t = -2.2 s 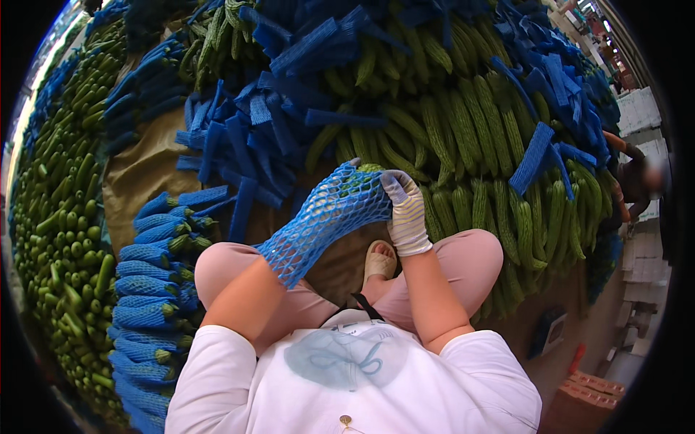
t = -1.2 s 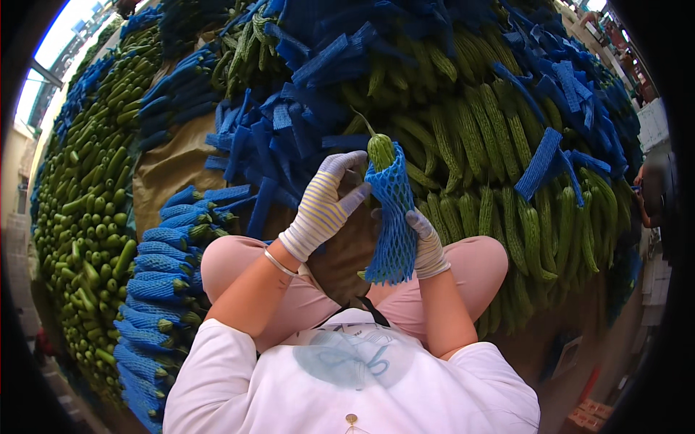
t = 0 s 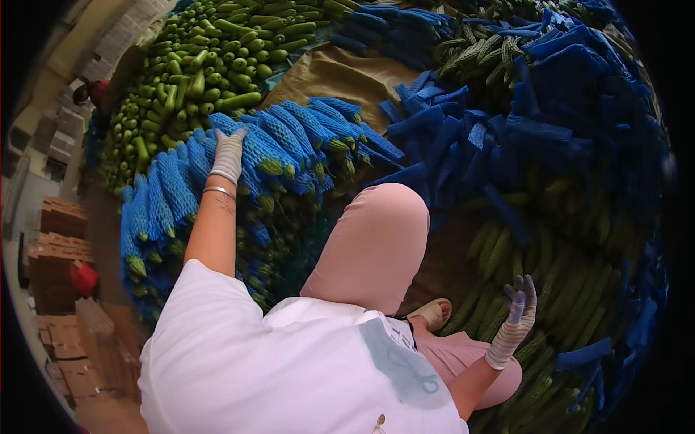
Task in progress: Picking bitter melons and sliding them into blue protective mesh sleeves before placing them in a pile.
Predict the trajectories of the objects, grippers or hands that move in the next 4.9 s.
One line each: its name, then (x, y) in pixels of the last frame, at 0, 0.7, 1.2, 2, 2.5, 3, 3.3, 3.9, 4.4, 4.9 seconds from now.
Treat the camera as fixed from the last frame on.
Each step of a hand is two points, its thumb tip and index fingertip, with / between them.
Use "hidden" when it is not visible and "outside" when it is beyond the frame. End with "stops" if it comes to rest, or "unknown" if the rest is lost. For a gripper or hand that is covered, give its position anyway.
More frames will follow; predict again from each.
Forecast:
blue mesh sleeve: (248, 144) (309, 135) hidden hidden hidden hidden hidden hidden hidden hidden
green bitter melon: (252, 150) (312, 139) hidden hidden hidden hidden hidden hidden hidden hidden
blue mesh sleeve: (531, 212) (531, 212) (518, 191) (520, 212) (515, 238) (518, 251) (506, 246) (484, 217) (453, 238) (460, 237)
green bitter melon: hidden hidden hidden hidden hidden hidden hidden (521, 236) (506, 246) (516, 242)
left hand: (247, 127)/(219, 128) (512, 174)/(498, 148) (495, 181)/(492, 158) (508, 241)/(510, 240) (494, 278)/(508, 277) (503, 237)/(512, 237) (483, 260)/(485, 260) (504, 229)/(510, 229) (487, 257)/(496, 240) (496, 260)/(510, 238)
right hand: (522, 293)/(527, 278) (487, 241)/(498, 235) (516, 213)/(517, 210) (509, 255)/(507, 242) (498, 255)/(500, 252) (485, 256)/(486, 253) (476, 258)/(478, 252) (445, 244)/(446, 236) (484, 261)/(500, 270) (503, 252)/(494, 238)

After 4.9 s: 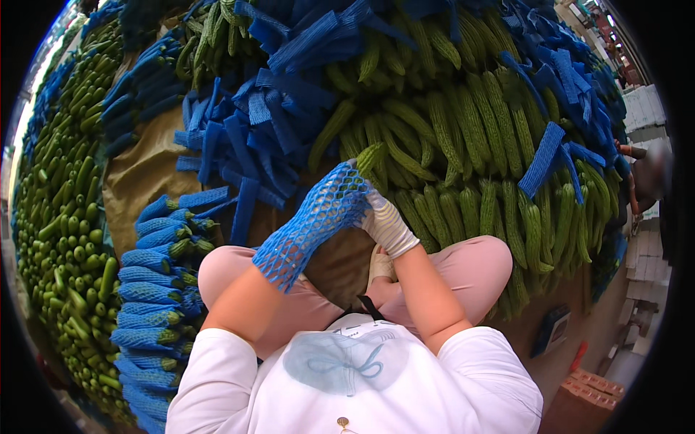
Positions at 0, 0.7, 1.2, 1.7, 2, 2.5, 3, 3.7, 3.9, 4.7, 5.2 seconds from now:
blue mesh sleeve: (315, 222) (366, 206) (256, 227) (136, 347) (148, 307) hidden hidden hidden hidden hidden hidden
green bitter melon: (367, 165) (368, 216) (259, 238) (142, 347) (151, 307) hidden hidden hidden hidden hidden hidden
blue mesh sleeve: (541, 159) (541, 159) (541, 159) (541, 159) (541, 159) (543, 158) (442, 165) (373, 216) (397, 211) (375, 198) (327, 195)
left hand: (365, 202)/(359, 167) (360, 268)/(357, 239) (245, 234)/(235, 208) (131, 332)/(116, 337) (117, 295)/(102, 292) (265, 184)/(267, 160) (423, 228)/(422, 183) (406, 260)/(418, 241) (385, 252)/(393, 234) (379, 215)/(384, 196) (337, 155)/(352, 132)
right hand: (365, 186)/(347, 181) (396, 188)/(379, 189) (370, 277)/(354, 208) (444, 201)/(437, 170) (475, 196)/(476, 167) (520, 171)/(533, 165) (449, 197)/(433, 171) (383, 221)/(380, 212) (400, 214)/(397, 209) (348, 255)/(346, 244) (350, 228)/(344, 226)

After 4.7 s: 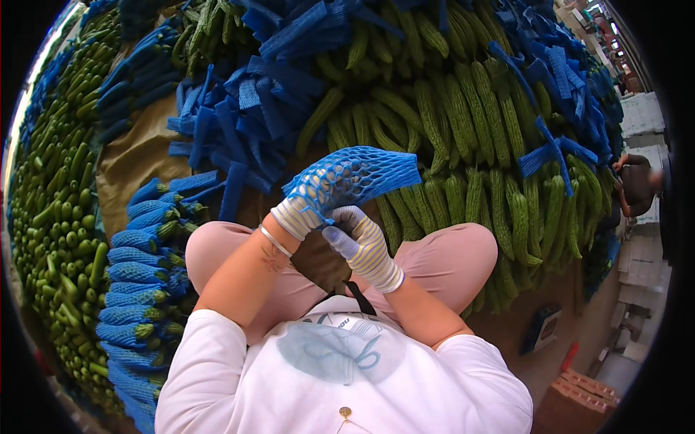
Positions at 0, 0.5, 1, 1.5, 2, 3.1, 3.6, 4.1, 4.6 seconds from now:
blue mesh sleeve: (353, 178) (302, 170) (312, 209) (303, 212) (350, 207) (379, 233) (140, 266) (124, 358) hidden
green bitter melon: (431, 122) (431, 122) (427, 114) (362, 154) (339, 209) (375, 230) (154, 262) (131, 360) hidden
left hand: (359, 197)/(365, 178) (317, 136)/(333, 115) (372, 204)/(365, 150) (362, 187)/(356, 153) (339, 230)/(346, 203) (309, 220)/(293, 211) (119, 255)/(131, 241) (114, 348)/(98, 350) (222, 179)/(217, 147)
right hand: (326, 233)/(324, 223) (329, 208)/(324, 206) (428, 148)/(439, 142) (364, 185)/(355, 183) (378, 167)/(375, 171) (395, 205)/(359, 209) (405, 205)/(386, 159) (407, 185)/(398, 153) (401, 178)/(409, 152)

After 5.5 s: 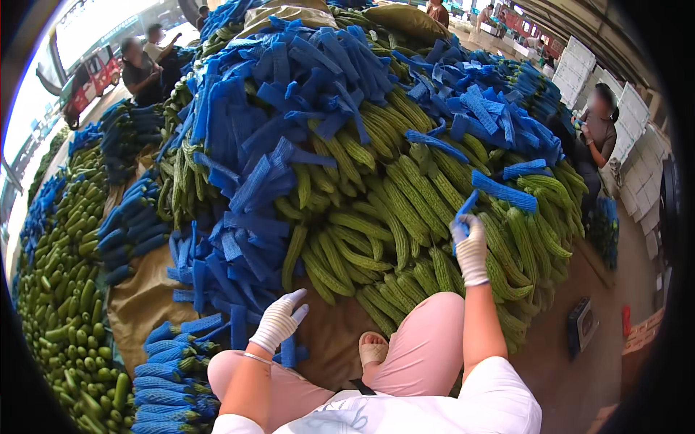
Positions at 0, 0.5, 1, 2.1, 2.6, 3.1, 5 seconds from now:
blue mesh sleeve: (463, 217) (305, 323) (294, 340) (332, 320) (343, 302) (326, 309) (292, 351)
left hand: (310, 309)/(306, 292) (344, 332)/(339, 321) (331, 337)/(333, 328) (324, 339)/(327, 329) (323, 342)/(326, 330) (333, 310)/(332, 300) (323, 312)/(322, 308)
right hand: (464, 221)/(471, 219) (337, 336)/(336, 308) (335, 343)/(324, 328) (334, 326)/(336, 320) (330, 331)/(332, 324) (316, 351)/(310, 346) (317, 324)/(312, 317)

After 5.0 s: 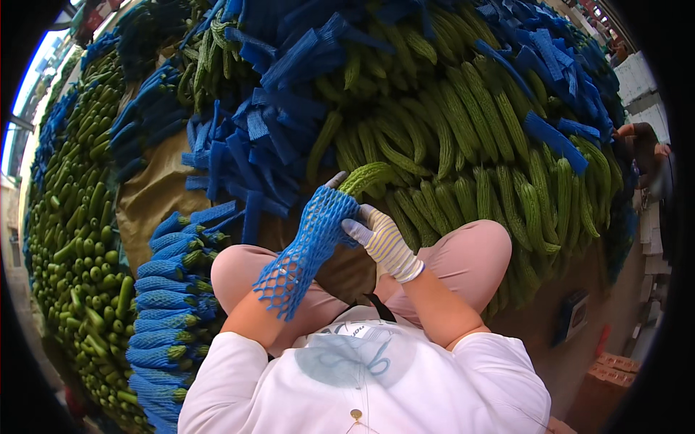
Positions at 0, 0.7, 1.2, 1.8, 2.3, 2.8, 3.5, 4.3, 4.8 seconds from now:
blue mesh sleeve: (307, 250) (347, 209) (375, 224) (366, 224) (231, 189) (105, 276) (134, 309) hidden hidden
green bitter melon: (364, 178) (333, 215) (371, 215) (363, 220) (242, 196) (111, 273) (136, 308) hidden hidden
left hand: (352, 207)/(351, 201) (331, 248)/(328, 215) (335, 254)/(341, 238) (290, 217)/(280, 210) (207, 203)/(212, 191) (94, 267)/(102, 281) (89, 293)/(90, 305) (275, 144)/(288, 118) (273, 172)/(283, 144)
right hand: (344, 219)/(338, 211) (377, 186)/(374, 188) (398, 221)/(371, 215) (374, 233)/(358, 214) (360, 205)/(349, 171) (404, 180)/(399, 169) (435, 155)/(430, 145) (430, 312)/(429, 309) (424, 327)/(421, 325)

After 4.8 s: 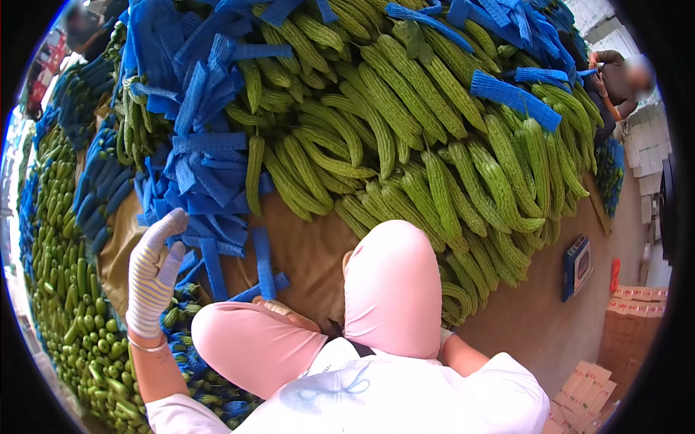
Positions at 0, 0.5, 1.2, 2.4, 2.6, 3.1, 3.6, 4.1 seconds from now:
blue mesh sleeve: (516, 100) (516, 100) (516, 100) (516, 100) (516, 100) (516, 100) (516, 100) (503, 85)
blue mesh sleeve: (430, 23) (430, 23) (430, 23) (430, 23) (430, 23) (430, 23) (420, 19) (493, 73)
left hand: (180, 253)/(179, 221) (223, 398)/(166, 340) (228, 424)/(178, 407) (204, 371)/(183, 349) (198, 364)/(180, 344) (191, 347)/(176, 324) (229, 263)/(221, 236) (232, 260)/(226, 231)
right hand: (416, 323)/(413, 320) (480, 165)/(476, 150) (491, 55)/(483, 63) (477, 54)/(481, 53) (474, 69)/(479, 46) (468, 71)/(473, 62) (437, 37)/(441, 20) (499, 79)/(506, 77)

